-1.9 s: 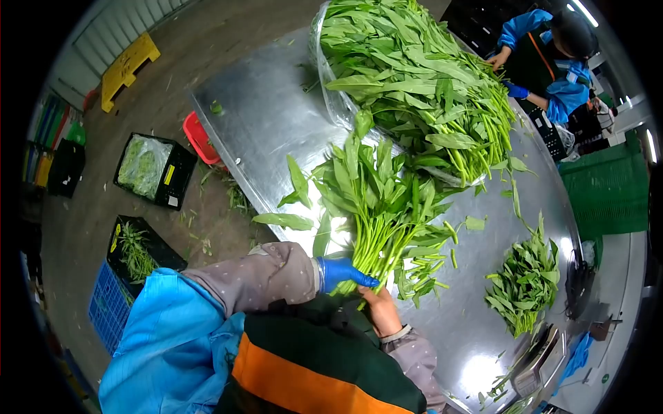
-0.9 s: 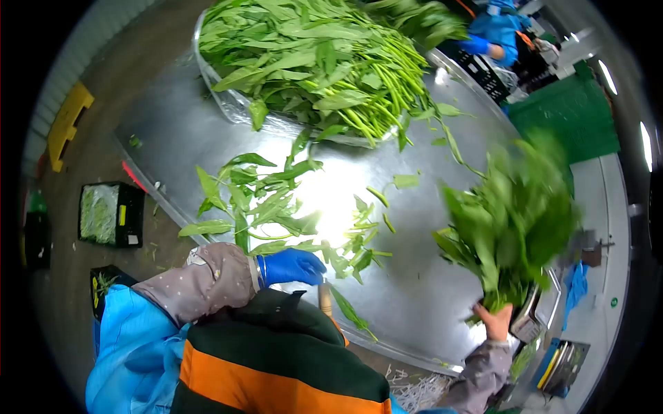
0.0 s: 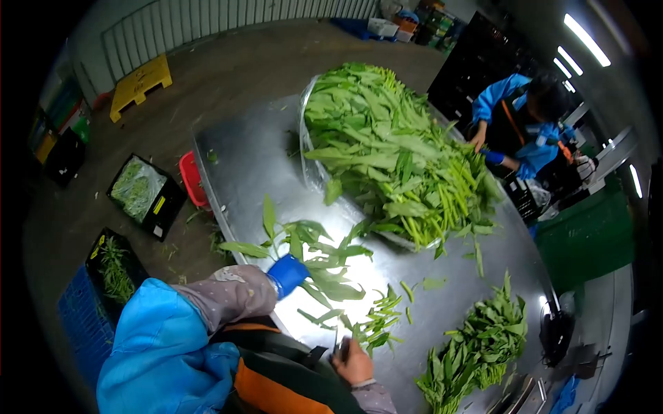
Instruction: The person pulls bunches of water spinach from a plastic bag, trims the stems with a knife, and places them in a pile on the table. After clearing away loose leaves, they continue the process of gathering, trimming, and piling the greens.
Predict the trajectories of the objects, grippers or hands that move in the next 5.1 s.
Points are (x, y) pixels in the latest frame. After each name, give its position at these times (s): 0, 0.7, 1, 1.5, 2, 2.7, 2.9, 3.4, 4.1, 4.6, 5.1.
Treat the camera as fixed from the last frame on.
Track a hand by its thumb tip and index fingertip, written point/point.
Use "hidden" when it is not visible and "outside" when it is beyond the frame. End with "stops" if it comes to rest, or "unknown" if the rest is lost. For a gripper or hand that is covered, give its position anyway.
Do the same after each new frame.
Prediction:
thick-stemmed bunch of water spinach: hidden hidden hidden (427, 163) (431, 147) (427, 153) (427, 155) (423, 154) (379, 139) (297, 235) (316, 242)
left hand: (302, 277)/(303, 278) (277, 251)/(280, 253) (280, 252)/(280, 250) (281, 255)/(281, 249) (281, 254)/(281, 249) (335, 231)/(343, 217) (425, 196)/(433, 196) (422, 162)/(432, 160) (333, 152)/(365, 137) (284, 244)/(305, 247) (334, 285)/(340, 280)
right hand: (334, 357)/(347, 344) (445, 211)/(466, 187) (449, 203)/(457, 189) (457, 196)/(465, 175) (469, 175)/(473, 164) (466, 180)/(466, 167) (457, 185)/(461, 168) (457, 184)/(467, 170) (484, 199)/(487, 195) (342, 278)/(319, 272) (318, 318)/(339, 295)

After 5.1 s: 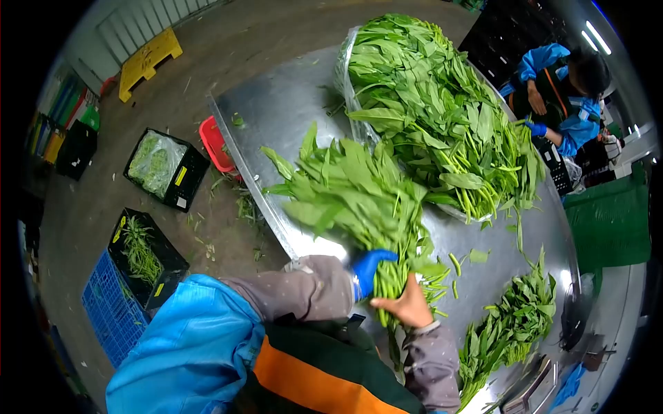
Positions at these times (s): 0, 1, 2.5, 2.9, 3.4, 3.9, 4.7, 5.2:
thick-stemmed bunch of water spinach: (371, 215) (404, 212) (406, 261) (435, 242) (437, 257) (415, 287) (438, 308) (432, 306)
wooden-handled knife: hidden (418, 336) (452, 339) (382, 334) stops
left hand: (390, 264)/(395, 257) (426, 261)/(433, 242) (440, 269)/(447, 254) (458, 219)/(494, 184) (442, 271)/(450, 239) (373, 229)/(384, 230) (383, 213)/(386, 213) (409, 256)/(413, 249)
right hand: (375, 301)/(396, 274) (442, 334)/(465, 316) (444, 343)/(443, 343) (481, 337)/(539, 292) (421, 275)/(449, 254) (427, 325)/(454, 290) (457, 356)/(477, 320) (442, 359)/(466, 320)

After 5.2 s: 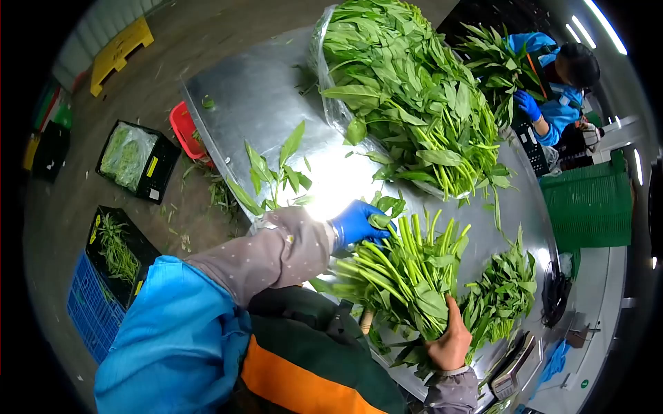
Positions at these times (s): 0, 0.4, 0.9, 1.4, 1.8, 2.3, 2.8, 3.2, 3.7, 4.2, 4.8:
thick-stemmed bunch of water spinach: (414, 285) (415, 286) (411, 287) (410, 288) (410, 291) (409, 295) (410, 297) (415, 298) (423, 301) (425, 305) (433, 304)
left hand: (389, 234)/(392, 227) (353, 185)/(346, 183) (385, 253)/(377, 249) (369, 193)/(370, 201) (360, 199)/(373, 190) (361, 193)/(366, 180) (347, 204)/(354, 197) (414, 247)/(425, 252) (358, 171)/(375, 186) (422, 275)/(429, 281) (419, 221)/(412, 188)
right hand: (429, 338)/(451, 298) (427, 336)/(451, 299) (425, 337)/(448, 299) (423, 339)/(444, 301) (427, 343)/(445, 306) (432, 346)/(444, 310) (431, 348)/(443, 312) (444, 344)/(448, 314) (456, 344)/(460, 319) (458, 348)/(465, 321) (461, 351)/(472, 322)

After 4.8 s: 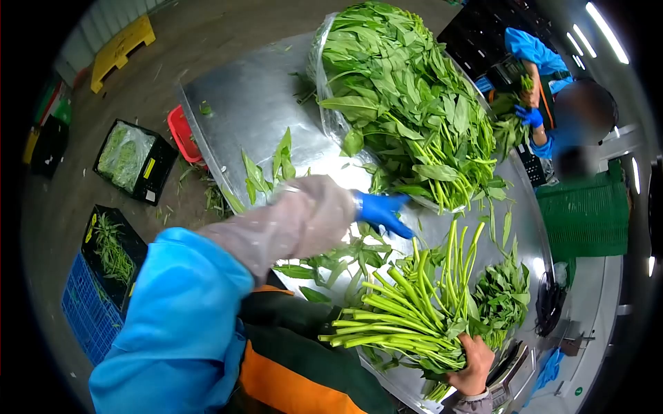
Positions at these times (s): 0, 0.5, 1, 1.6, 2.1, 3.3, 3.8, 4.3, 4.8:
thick-stemmed bunch of water spinach: (425, 319) (428, 321) (426, 322) (425, 321) (427, 322) (428, 323) (424, 321) (419, 311) (425, 304)
left hand: (412, 239)/(407, 203) (392, 213)/(385, 225) (428, 279)/(440, 268) (435, 255)/(436, 250) (448, 292)/(454, 284) (415, 301)/(418, 294) (412, 307)/(419, 297) (428, 259)/(422, 264) (404, 180)/(393, 165)
right hand: (451, 365)/(462, 338) (465, 362)/(463, 338) (467, 357)/(460, 333) (468, 357)/(458, 333) (472, 351)/(460, 333) (463, 352)/(462, 325) (458, 347)/(455, 321) (453, 346)/(455, 318) (448, 341)/(461, 308)

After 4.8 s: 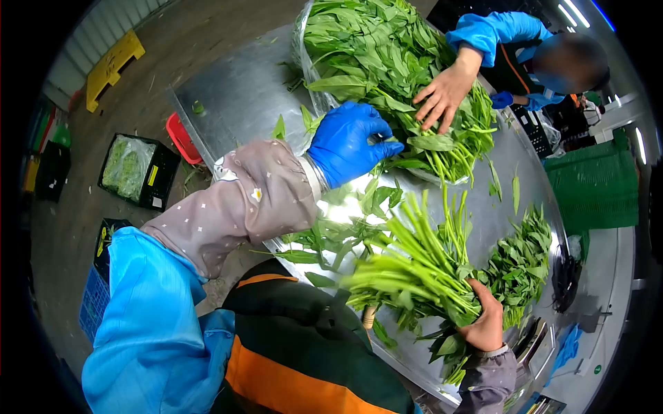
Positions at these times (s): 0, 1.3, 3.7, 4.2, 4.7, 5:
thick-stemmed bunch of water spinach: (433, 279) (440, 305) hidden hidden hidden (449, 313)
left hand: (393, 146)/(380, 133) (445, 291)/(418, 283) (454, 306)/(440, 305) (387, 183)/(393, 161) (407, 309)/(405, 297) (384, 253)/(386, 242)
right hand: (460, 319)/(471, 282) (439, 341)/(450, 311) unknown

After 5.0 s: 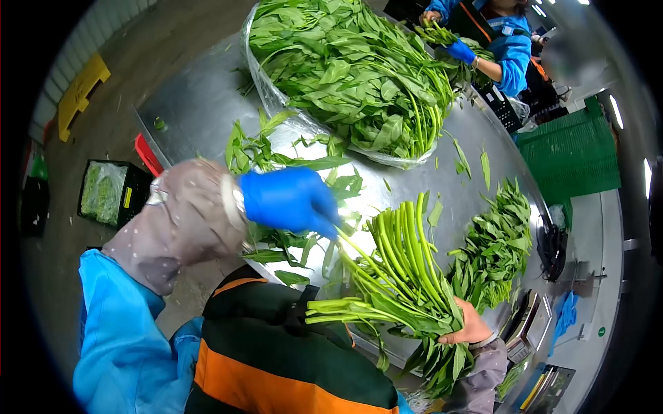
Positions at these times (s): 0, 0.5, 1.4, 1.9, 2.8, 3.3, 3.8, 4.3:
thick-stemmed bunch of water spinach: (423, 295) (424, 291) (433, 289) (424, 295) (405, 302) (378, 304) stops
left hand: (332, 238)/(335, 228) (333, 235)/(341, 214) (350, 283)/(349, 250) (335, 181)/(342, 188) (331, 188)/(324, 175) (362, 283)/(359, 282) (342, 258)/(344, 247) (348, 281)/(353, 276)
right hand: (437, 344)/(439, 296) (441, 331)/(442, 290) (442, 316)/(443, 287) (430, 325)/(432, 299) (409, 339)/(412, 302) (383, 356)/(388, 310) (386, 355)/(388, 313) (384, 354)/(383, 317)

